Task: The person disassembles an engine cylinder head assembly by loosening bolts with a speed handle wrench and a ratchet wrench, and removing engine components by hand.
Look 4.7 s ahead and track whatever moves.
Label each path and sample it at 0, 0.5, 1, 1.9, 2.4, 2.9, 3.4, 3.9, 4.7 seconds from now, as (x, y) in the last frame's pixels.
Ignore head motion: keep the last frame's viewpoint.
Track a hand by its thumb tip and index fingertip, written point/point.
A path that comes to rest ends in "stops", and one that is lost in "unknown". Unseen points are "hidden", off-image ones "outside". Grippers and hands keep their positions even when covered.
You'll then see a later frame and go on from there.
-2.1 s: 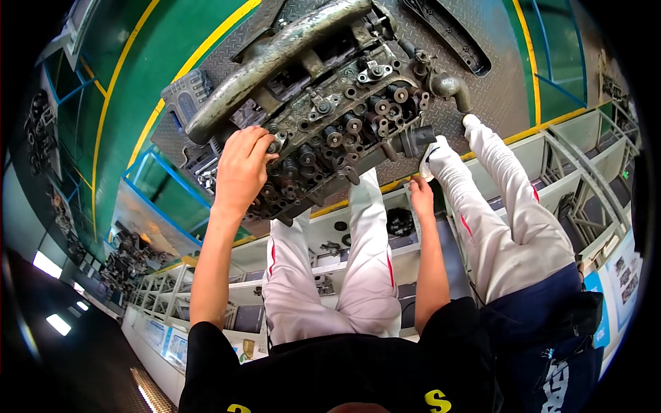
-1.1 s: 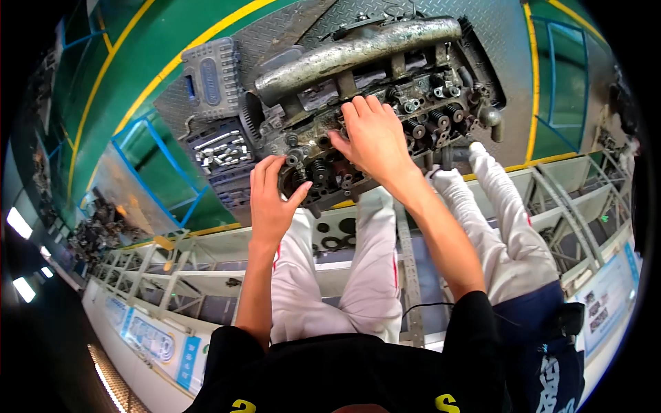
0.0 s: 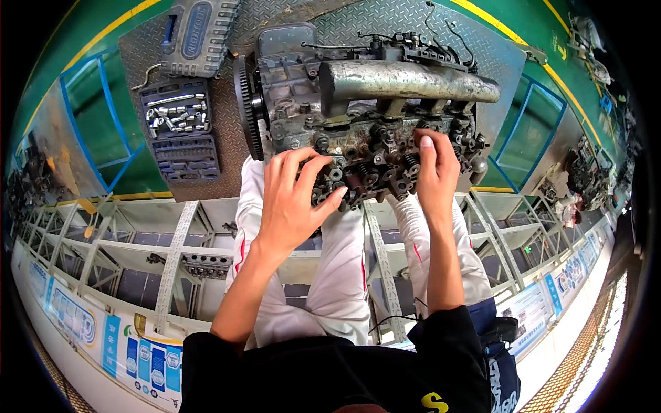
dark fuel injector with clamp flange: (385, 142) (390, 142) (387, 148) (388, 151) (396, 158) (397, 170) (382, 165) (385, 160) (392, 162)
left hand: (337, 187)/(325, 160) (282, 171)/(278, 158) (265, 169)/(262, 156) (272, 168)/(272, 155) (267, 167)/(267, 156) (271, 167)/(273, 154) (274, 164)/(276, 151) stops
right hand: (420, 139)/(418, 133) (398, 125)/(403, 138) (395, 137)/(403, 143) (399, 141)/(402, 143) (427, 148)/(428, 153) (425, 173)/(413, 183) (396, 179)/(384, 182) (384, 170)/(397, 151) (400, 179)/(406, 156)

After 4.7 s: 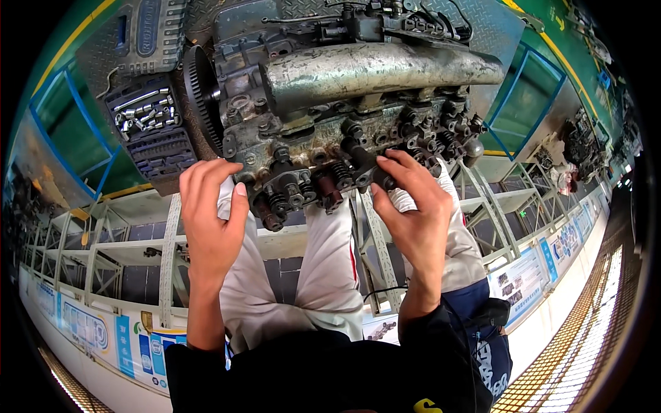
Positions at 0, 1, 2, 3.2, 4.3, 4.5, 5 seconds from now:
dark fuel injector with clamp flange: (418, 129) (418, 129) (466, 148) (420, 152) (414, 143) (413, 146) (467, 170)
left hand: (235, 186)/(234, 169) (241, 181)/(238, 163) (245, 187)/(242, 170) (260, 182)/(258, 163) (272, 179)/(269, 158) (279, 183)/(279, 163) (288, 187)/(285, 165)
right hand: (379, 186)/(386, 160) (375, 176)/(388, 145) (490, 144)/(498, 170) (437, 170)/(409, 171) (440, 149)/(437, 150) (400, 153)/(429, 138) (461, 176)/(485, 165)

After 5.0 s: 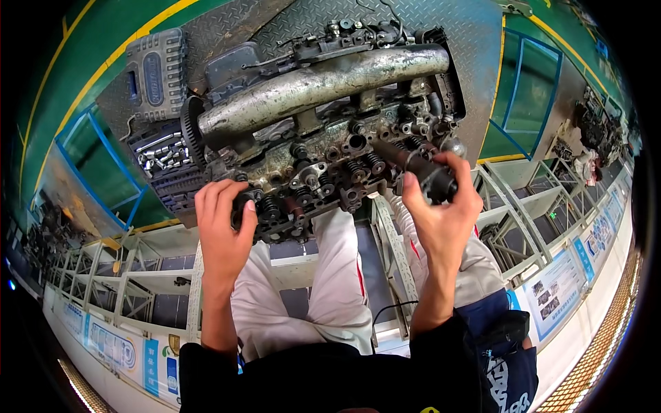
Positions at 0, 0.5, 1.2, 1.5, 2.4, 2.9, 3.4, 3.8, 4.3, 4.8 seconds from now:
dark fuel injector with clamp flange: (418, 168) (401, 192) (366, 150) (369, 150) (367, 151) (372, 149) (372, 149) (372, 149) (372, 149) hidden
left hand: (247, 204)/(243, 186) (256, 206)/(252, 187) (273, 204)/(271, 183) (266, 202)/(264, 181) (271, 191)/(270, 171) unknown
right hand: (408, 175)/(437, 159) (390, 202)/(420, 187) (353, 158)/(380, 136) (359, 162)/(380, 131) (358, 168)/(378, 131) (399, 131)/(431, 119) (424, 149)/(422, 118) (437, 137)/(436, 115) (423, 210)/(423, 202) (351, 159)/(350, 156)

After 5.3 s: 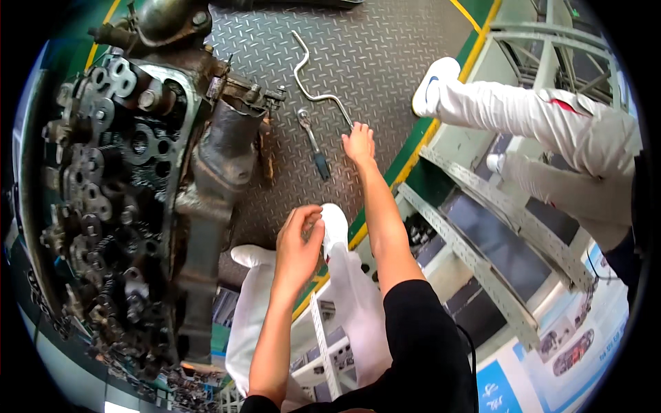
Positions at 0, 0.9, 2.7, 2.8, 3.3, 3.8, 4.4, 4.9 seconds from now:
ratchet wrench with socket: (313, 144) (313, 144) outside outside (127, 412) (136, 410) (128, 369) (123, 327)
bent steel speed handle wrench: (311, 96) (271, 55) hidden hidden hidden hidden hidden hidden
left hand: (320, 220)/(318, 208) (282, 57)/(289, 72) outside/(124, 407) outside/(119, 408) outside/(115, 407) outside/(124, 408) (103, 388)/(105, 368) (102, 343)/(98, 325)
right hand: (344, 132)/(355, 123) (346, 172)/(352, 174) outside/(107, 412) outside outside/(99, 412) outside (123, 399)/(117, 370) (92, 332)/(95, 327)

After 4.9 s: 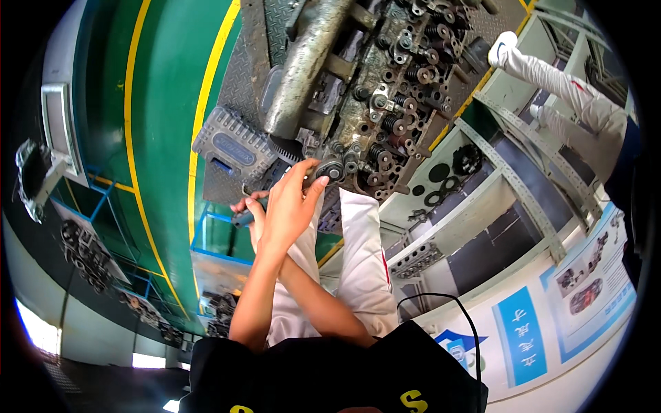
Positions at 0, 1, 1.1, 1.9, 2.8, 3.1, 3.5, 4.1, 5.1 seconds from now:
ratchet wrench with socket: (302, 184) (282, 200) (286, 200) (315, 181) (312, 191) (321, 202) (332, 197) (331, 217) (284, 229)
dark fuel injector with clamp flange: (352, 160) (352, 164) (367, 208) (428, 97) stops
left hand: (323, 177)/(313, 162) (299, 196)/(290, 182) (303, 195)/(295, 180) (336, 180)/(324, 163) (326, 167)/(322, 175) (323, 169)/(315, 167) (319, 167)/(316, 163) (335, 190)/(314, 173) (278, 225)/(281, 227)
right hand: (247, 200)/(251, 195) (343, 168)/(352, 159) (364, 205)/(377, 194) (432, 135)/(440, 130) (292, 231)/(283, 235) (315, 237)/(308, 241) (343, 230)/(343, 235) (335, 252)/(334, 251) (334, 151)/(348, 155)

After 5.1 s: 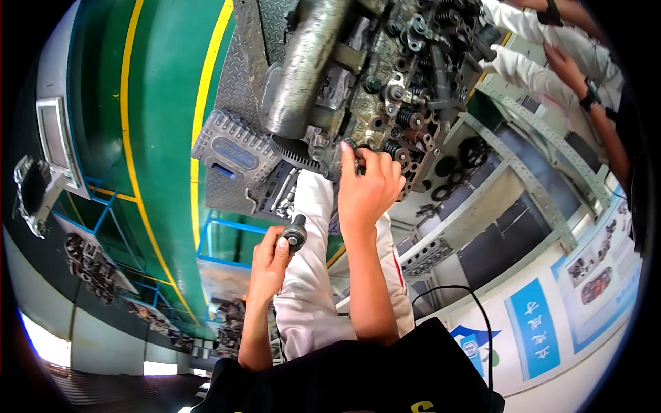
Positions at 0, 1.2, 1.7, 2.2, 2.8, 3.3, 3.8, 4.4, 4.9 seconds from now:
ratchet wrench with socket: (292, 239) (313, 231) (330, 223) (339, 223) (338, 219) (328, 224) (343, 180) (323, 186) hidden
dark fuel injector with clamp flange: (395, 93) (409, 87) (448, 159) (391, 178) (383, 162) (366, 160) stops
left hand: (286, 236)/(289, 236) (305, 232)/(313, 231) (322, 226)/(329, 224) (332, 225)/(336, 223) (333, 221)/(335, 218) (319, 225)/(327, 222) (332, 181)/(344, 177) (311, 190)/(322, 186) unknown
right hand: (343, 151)/(358, 155) (397, 83)/(418, 67) (453, 167)/(466, 141) (391, 201)/(410, 168) (373, 174)/(392, 141) (407, 178)/(410, 159) (370, 84)/(385, 81) (362, 85)/(383, 82) (369, 88)/(386, 85)

